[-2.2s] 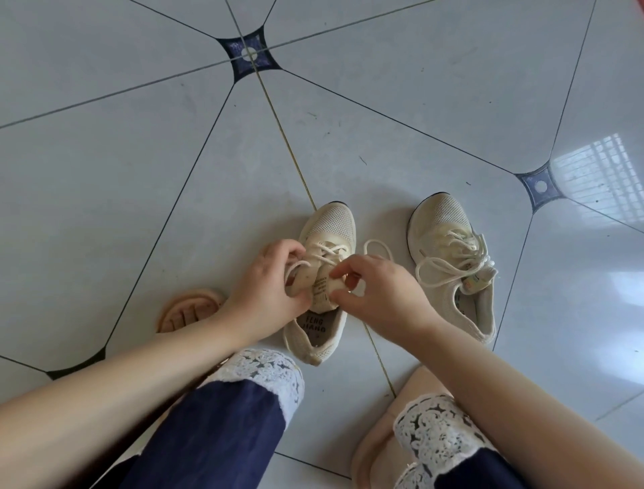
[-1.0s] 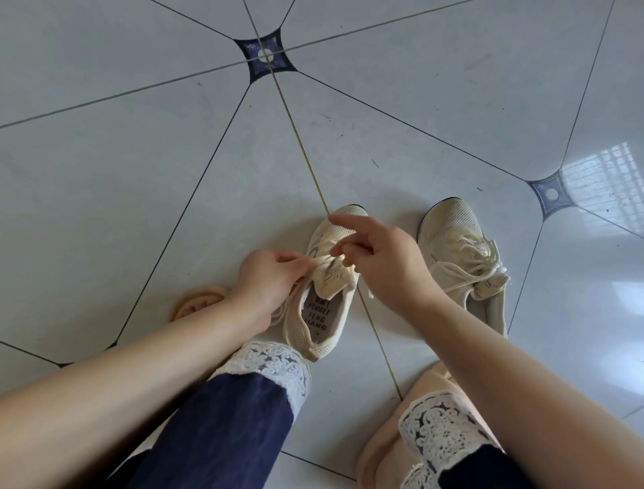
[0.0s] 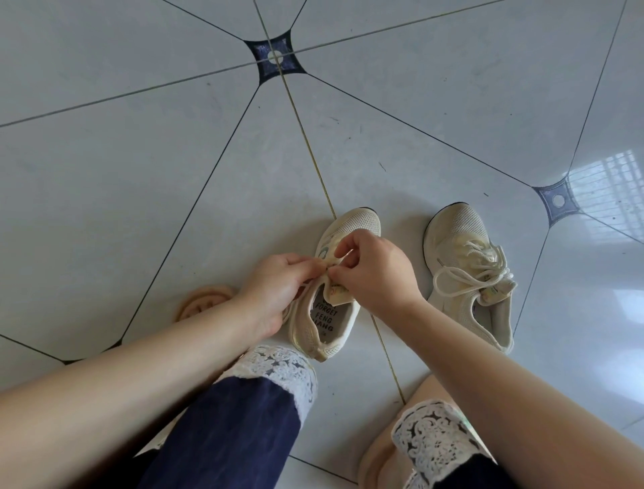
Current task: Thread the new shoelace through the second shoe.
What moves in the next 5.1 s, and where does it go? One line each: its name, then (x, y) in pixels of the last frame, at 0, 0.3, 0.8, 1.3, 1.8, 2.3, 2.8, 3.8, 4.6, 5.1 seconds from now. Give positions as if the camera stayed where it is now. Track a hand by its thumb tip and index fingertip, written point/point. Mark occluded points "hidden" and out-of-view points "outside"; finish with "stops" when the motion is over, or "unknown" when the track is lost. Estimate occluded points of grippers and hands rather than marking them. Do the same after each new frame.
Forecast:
white shoelace: (328, 264) (326, 267) (320, 271) (297, 267) (281, 312) (307, 265) (308, 264) (319, 259) (389, 229) (457, 299)
left hand: (328, 265)/(331, 265) (320, 267)/(328, 267) (303, 247)/(312, 255) (273, 214)/(276, 219) (328, 281)/(323, 276) (230, 219)/(232, 221) (212, 200)/(216, 207) (313, 227)/(317, 238) (371, 257)/(391, 258) (489, 156)/(479, 211)
right hand: (332, 266)/(337, 255) (327, 270)/(337, 257) (307, 270)/(319, 261) (317, 278)/(330, 259) (316, 280)/(332, 262) (324, 281)/(353, 237) (327, 284)/(361, 234) (328, 287)/(345, 236) (423, 155)/(392, 162) (499, 185)/(469, 209)

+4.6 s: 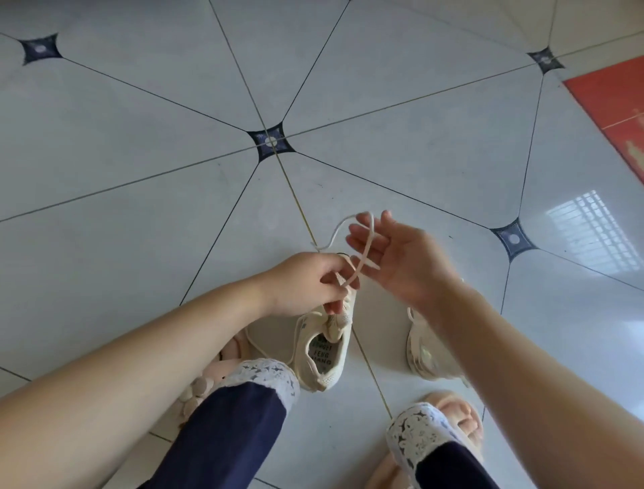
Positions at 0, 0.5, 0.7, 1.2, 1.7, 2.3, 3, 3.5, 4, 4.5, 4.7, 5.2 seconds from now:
white shoelace: (358, 267) (393, 313) (401, 374) (376, 381) (344, 320) (316, 290) (329, 300) stops
left hand: (347, 289)/(361, 289) (392, 217)/(400, 249) (452, 223)/(445, 249) (446, 251)/(458, 302) (321, 293)/(329, 304) (242, 141)/(253, 156) (326, 297)/(330, 308) (330, 302)/(337, 308) (334, 312)/(343, 306) (334, 317)/(343, 317) (335, 319)/(338, 325) (341, 321)/(341, 327)
right hand: (379, 212)/(356, 219) (400, 233)/(380, 248) (401, 301)/(376, 326) (407, 386)/(400, 362) (369, 337)/(366, 316) (348, 331)/(338, 308) (330, 329)/(345, 314) (339, 315)/(345, 314) (347, 322)/(341, 323) (348, 323)/(341, 322) (346, 324)/(341, 321) (350, 333)/(342, 325)

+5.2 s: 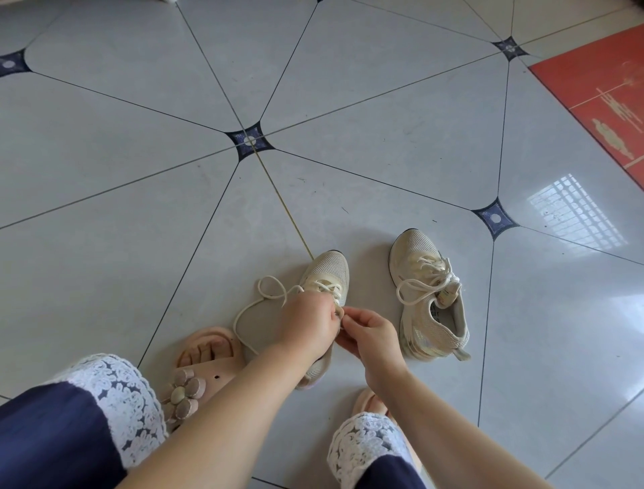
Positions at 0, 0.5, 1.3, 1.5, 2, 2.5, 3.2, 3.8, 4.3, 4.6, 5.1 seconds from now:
white shoelace: (320, 288) (322, 291) (360, 306) (360, 309) (334, 296) (350, 299) (327, 293) (327, 293) (326, 297) (324, 299) (322, 304)
left hand: (331, 307)/(332, 313) (330, 310)/(333, 306) (336, 313)/(338, 303) (333, 317)/(333, 301) (336, 313)/(335, 299) (334, 312)/(316, 281) (306, 320)/(312, 287) (286, 313)/(294, 301) (301, 303)/(304, 303) (289, 296)/(289, 305) (269, 305)/(278, 310)
right hand: (342, 318)/(333, 312) (335, 317)/(339, 316) (509, 260)/(513, 250) (505, 240)/(504, 228) (353, 306)/(351, 319) (422, 248)/(422, 261) (324, 318)/(333, 271) (328, 334)/(310, 331) (335, 309)/(347, 307) (344, 310)/(351, 327) (359, 312)/(364, 332)

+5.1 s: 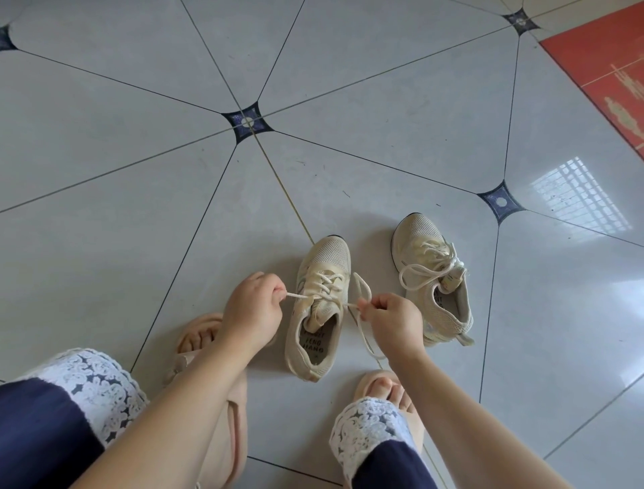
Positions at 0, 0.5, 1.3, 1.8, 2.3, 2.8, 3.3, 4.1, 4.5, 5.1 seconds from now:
left hand: (270, 291)/(279, 296) (329, 307)/(314, 278) (303, 304)/(316, 283) (306, 308)/(317, 284) (301, 310)/(315, 296) (305, 309)/(317, 285) (298, 304)/(308, 284) (300, 300)/(300, 278) stops
right hand: (362, 298)/(367, 317) (355, 290)/(371, 284) (325, 285)/(323, 281) (328, 290)/(330, 291) (319, 294)/(321, 299) (340, 303)/(337, 305) (339, 297)/(336, 301) (331, 292)/(331, 287) (341, 285)/(337, 290) (338, 282)/(334, 281)

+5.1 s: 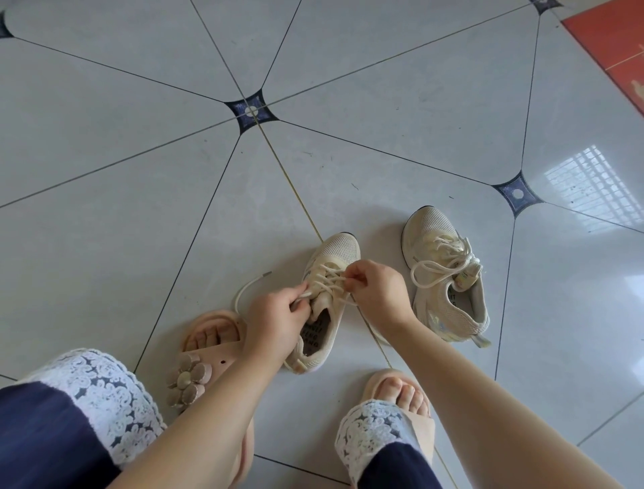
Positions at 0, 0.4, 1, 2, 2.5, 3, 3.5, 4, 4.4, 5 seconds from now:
left hand: (303, 296)/(305, 276) (301, 297)/(303, 279) (302, 288)/(305, 294) (290, 283)/(302, 281) (316, 276)/(317, 272) (315, 298)/(320, 284) (313, 300)/(317, 281) (312, 305)/(315, 281) (308, 284)/(302, 288) (287, 284)/(292, 281)
right hand: (346, 279)/(342, 278) (353, 281)/(347, 281) (337, 284)/(338, 279) (351, 284)/(345, 285) (348, 274)/(339, 273) (333, 266)/(325, 272) (333, 274)/(332, 276) (347, 293)/(354, 290) (359, 299)/(366, 313) (369, 296)/(369, 296)

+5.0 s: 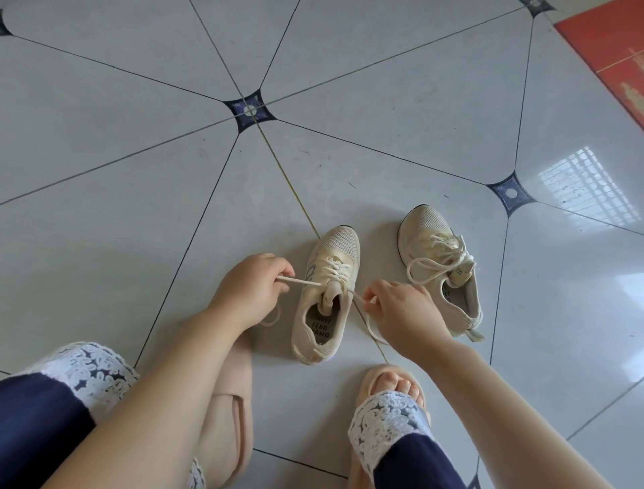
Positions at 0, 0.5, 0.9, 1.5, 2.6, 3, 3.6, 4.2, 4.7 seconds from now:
white shoelace: (330, 278) (332, 272) (332, 271) (324, 276) (322, 235) (320, 247) (318, 248) (335, 230) (336, 220)
left hand: (285, 280)/(290, 277) (314, 288)/(315, 270) (305, 288)/(311, 271) (296, 305)/(298, 286) (359, 190)/(348, 211) (344, 190)/(340, 230) (344, 193)/(340, 247) (330, 202)/(347, 202) (313, 192)/(306, 210)
right hand: (366, 291)/(366, 291) (344, 301)/(346, 270) (351, 298)/(350, 262) (360, 303)/(351, 281) (365, 179)/(342, 147) (342, 209)/(329, 206) (333, 211)/(338, 214) (355, 229)/(336, 216) (387, 207)/(372, 208)

